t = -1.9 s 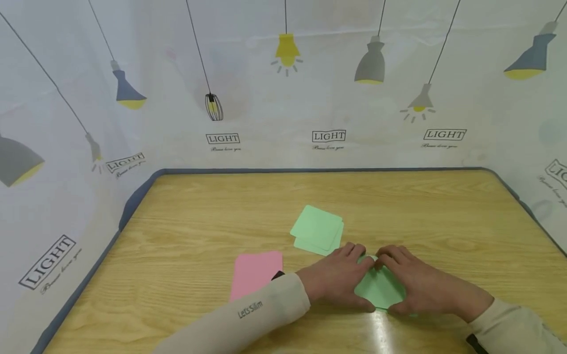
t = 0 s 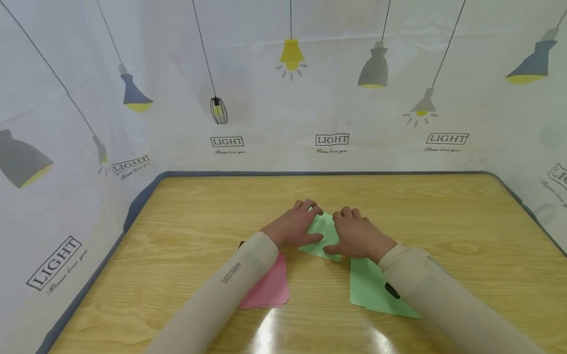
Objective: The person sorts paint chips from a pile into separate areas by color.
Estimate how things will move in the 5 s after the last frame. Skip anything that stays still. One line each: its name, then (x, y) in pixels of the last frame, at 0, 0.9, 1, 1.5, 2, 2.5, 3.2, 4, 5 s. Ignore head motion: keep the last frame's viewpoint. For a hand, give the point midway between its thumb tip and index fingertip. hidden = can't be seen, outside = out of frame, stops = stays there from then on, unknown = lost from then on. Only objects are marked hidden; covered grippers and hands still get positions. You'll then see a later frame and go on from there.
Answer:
green paint chip: (322, 229) (320, 231) (320, 231) (320, 232) (321, 233) (322, 234) (351, 249) (389, 288) (387, 286)
left hand: (321, 223) (321, 228) (321, 229) (321, 231) (321, 232) (321, 232) (342, 250) (375, 286) (356, 260)
right hand: (329, 231) (323, 229) (323, 229) (323, 231) (323, 234) (324, 232) (353, 247) (384, 285) (370, 270)

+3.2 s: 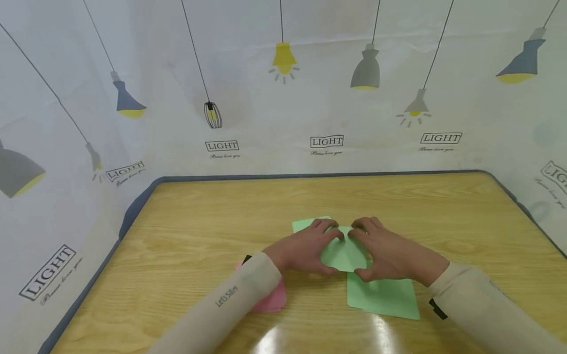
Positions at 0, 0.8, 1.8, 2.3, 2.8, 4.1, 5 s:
green paint chip: (345, 251) (382, 289) stops
green paint chip: (307, 226) (307, 226) (307, 226) (307, 226) (318, 234) (317, 235) (348, 243)
left hand: (338, 252) (372, 287) (352, 262) (312, 234) (312, 236) (313, 236) (337, 246)
right hand: (349, 248) (380, 286) (366, 271) (332, 235) (325, 234) (324, 237) (348, 247)

